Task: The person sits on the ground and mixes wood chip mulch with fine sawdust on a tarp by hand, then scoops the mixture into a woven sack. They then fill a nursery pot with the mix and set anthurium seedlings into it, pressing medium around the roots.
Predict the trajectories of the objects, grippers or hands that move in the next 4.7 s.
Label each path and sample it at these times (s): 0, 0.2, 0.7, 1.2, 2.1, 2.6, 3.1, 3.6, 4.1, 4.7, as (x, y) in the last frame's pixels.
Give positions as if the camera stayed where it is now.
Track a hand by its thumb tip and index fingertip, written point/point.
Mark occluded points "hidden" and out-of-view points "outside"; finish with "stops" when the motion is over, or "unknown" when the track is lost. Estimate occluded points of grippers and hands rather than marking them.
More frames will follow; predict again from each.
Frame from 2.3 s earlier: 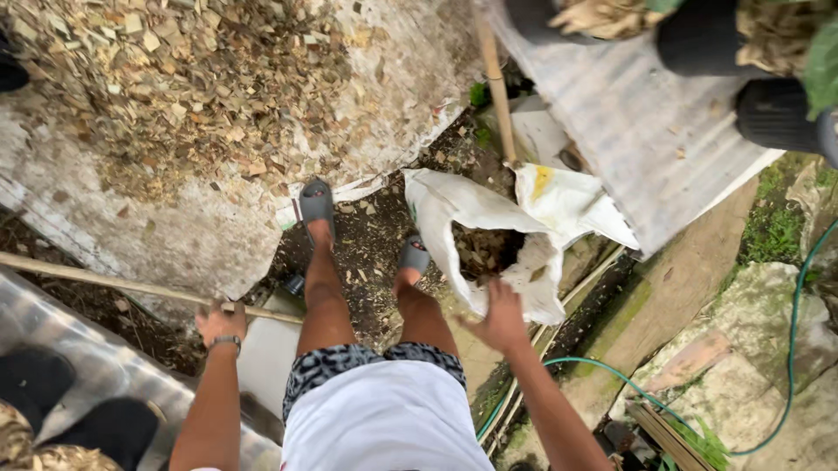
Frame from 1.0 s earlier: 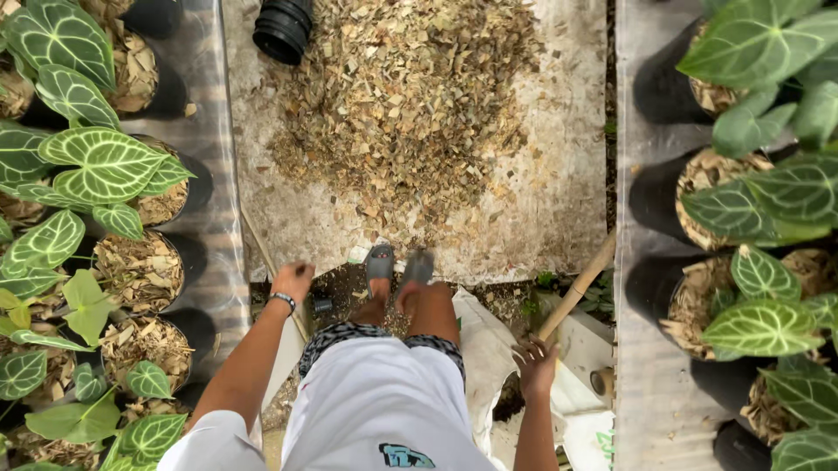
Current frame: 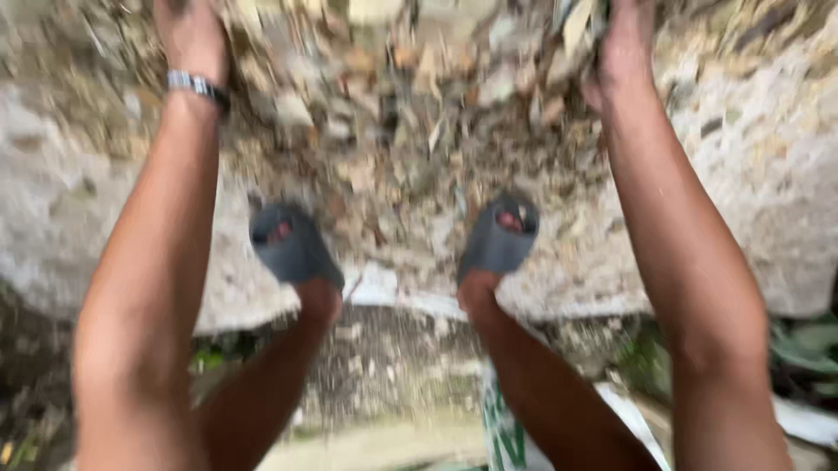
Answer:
wood chip and sawdust mulch pile: (412, 65) outside outside outside outside outside outside outside outside outside

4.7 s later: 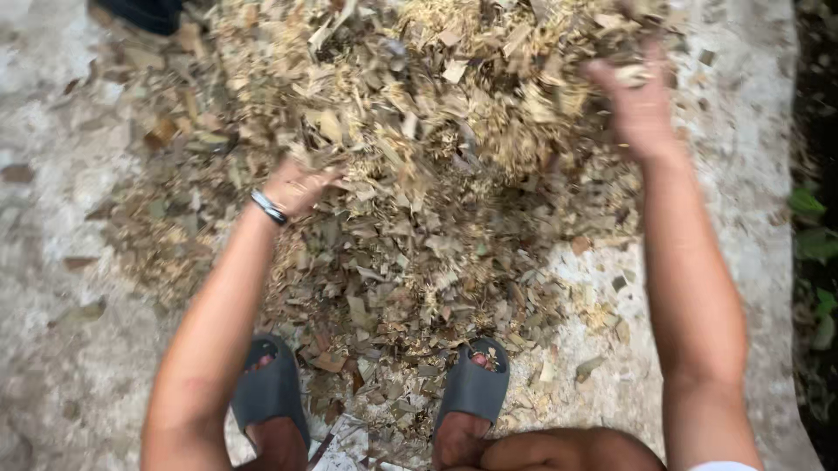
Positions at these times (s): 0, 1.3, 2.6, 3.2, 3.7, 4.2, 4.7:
wood chip and sawdust mulch pile: (412, 157) (450, 117) (412, 139) (401, 167) (415, 160) (409, 165) (416, 157)
left hand: (344, 176)/(333, 150) (367, 102)/(317, 61) (413, 185)/(350, 143) (313, 170)/(258, 138) (399, 218)/(366, 188) (347, 200)/(330, 184) (400, 193)/(377, 191)
right hand: (594, 77)/(651, 39) (564, 62)/(574, 54) (543, 128)/(528, 125) (588, 190)/(611, 193) (536, 163)/(514, 166) (582, 113)/(625, 60) (511, 166)/(492, 170)

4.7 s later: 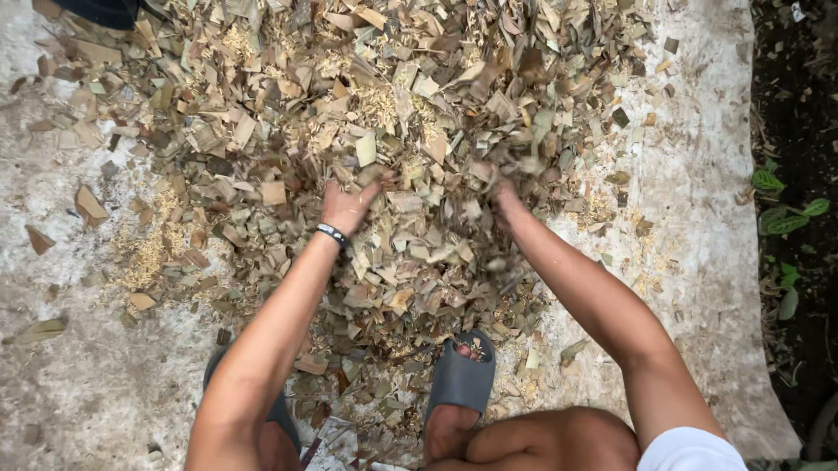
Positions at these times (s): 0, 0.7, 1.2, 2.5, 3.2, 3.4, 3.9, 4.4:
wood chip and sawdust mulch pile: (393, 150) (401, 159) (396, 152) (395, 141) (411, 161) (392, 156) (392, 156) (408, 163)
left hand: (378, 188)/(355, 187) (331, 185)/(328, 176) (298, 122)/(267, 100) (375, 178)/(369, 185) (313, 166)/(296, 146) (299, 201)/(255, 188) (356, 206)/(361, 211) (324, 166)/(373, 156)
right hand: (488, 156)/(470, 161) (548, 111)/(574, 73) (515, 105)/(513, 108) (485, 145)/(488, 164) (567, 110)/(568, 126) (520, 191)/(527, 184) (483, 185)/(479, 191) (598, 112)/(585, 122)

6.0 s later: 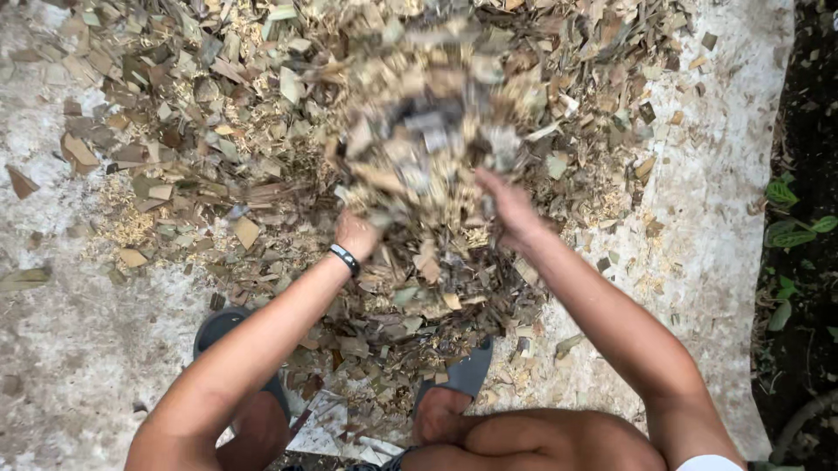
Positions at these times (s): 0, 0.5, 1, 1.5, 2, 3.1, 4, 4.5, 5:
wood chip and sawdust mulch pile: (399, 150) (408, 146) (417, 144) (414, 131) (414, 110) (400, 140) (403, 153) (457, 182) (397, 196)
left hand: (384, 202)/(366, 196) (363, 141)/(329, 123) (266, 110)/(240, 95) (374, 149)/(361, 152) (189, 126)/(157, 136) (317, 224)/(279, 217) (353, 278)/(317, 263) (336, 159)/(309, 92) (405, 329)/(381, 292)
right hand: (480, 169)/(479, 173) (514, 138)/(523, 140) (604, 109)/(611, 110) (483, 118)/(516, 83) (572, 127)/(581, 133) (540, 202)/(560, 194) (490, 272)/(506, 262) (677, 220)/(652, 184) (426, 353)/(431, 325)

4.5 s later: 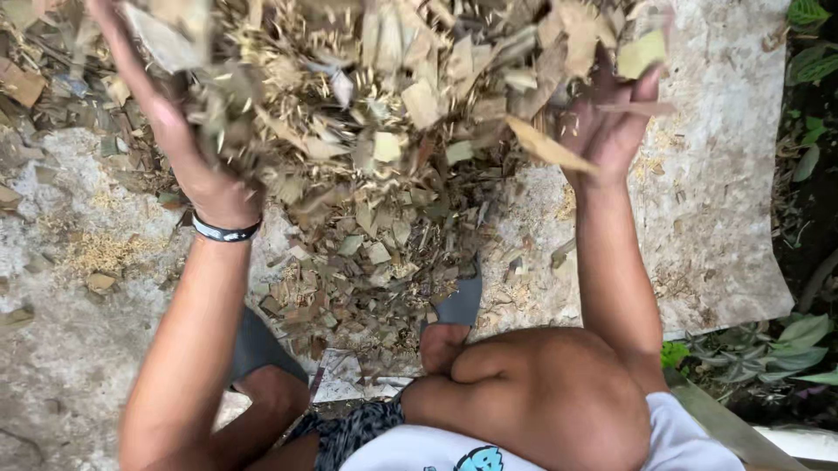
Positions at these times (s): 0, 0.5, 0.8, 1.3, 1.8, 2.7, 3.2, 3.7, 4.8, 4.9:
wood chip and sawdust mulch pile: (367, 111) (358, 134) (394, 103) (357, 62) (391, 40) (340, 44) (335, 44) (307, 54) (286, 52) (292, 39)
left hand: (200, 127)/(150, 50) (397, 267)/(366, 235) (364, 182)/(355, 168) (319, 144)/(315, 142) (260, 57)/(266, 24) (148, 77)/(180, 47) (293, 142)/(289, 141) (308, 110)/(262, 68) (342, 125)/(311, 96) (310, 88)/(313, 92)
right hand: (642, 86)/(614, 46) (422, 284)/(423, 256) (534, 115)/(507, 111) (466, 100)/(485, 106) outside outside (462, 34)/(464, 48) (498, 101)/(527, 2) outside outside

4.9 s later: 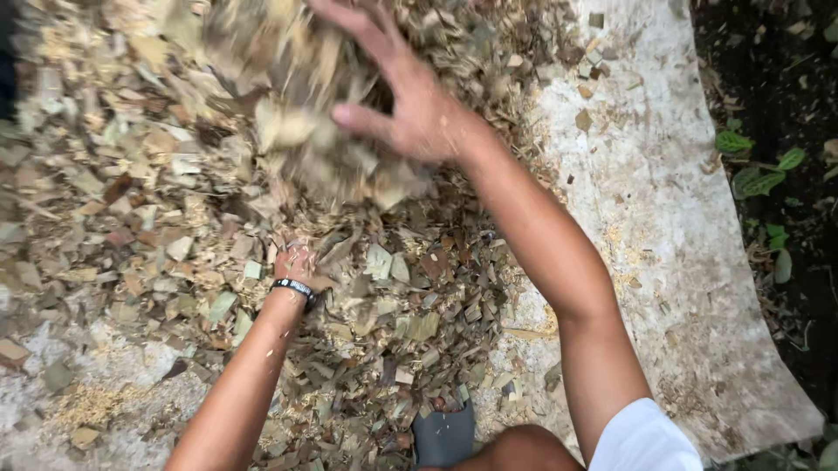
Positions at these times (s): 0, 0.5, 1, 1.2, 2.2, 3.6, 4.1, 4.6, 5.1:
wood chip and sawdust mulch pile: (301, 183) (318, 173) (329, 178) (317, 188) (304, 113) stops
left hand: (310, 237)/(313, 238) (264, 243)/(222, 248) (329, 282)/(323, 267) (180, 306)/(170, 290) (292, 358)/(200, 259) outside outside outside outside
right hand: (339, 110)/outside (446, 189)/(473, 176) (346, 221)/(381, 136) (420, 229)/(415, 171) (425, 366)/(375, 383) (245, 446)/(349, 440) outside outside unknown

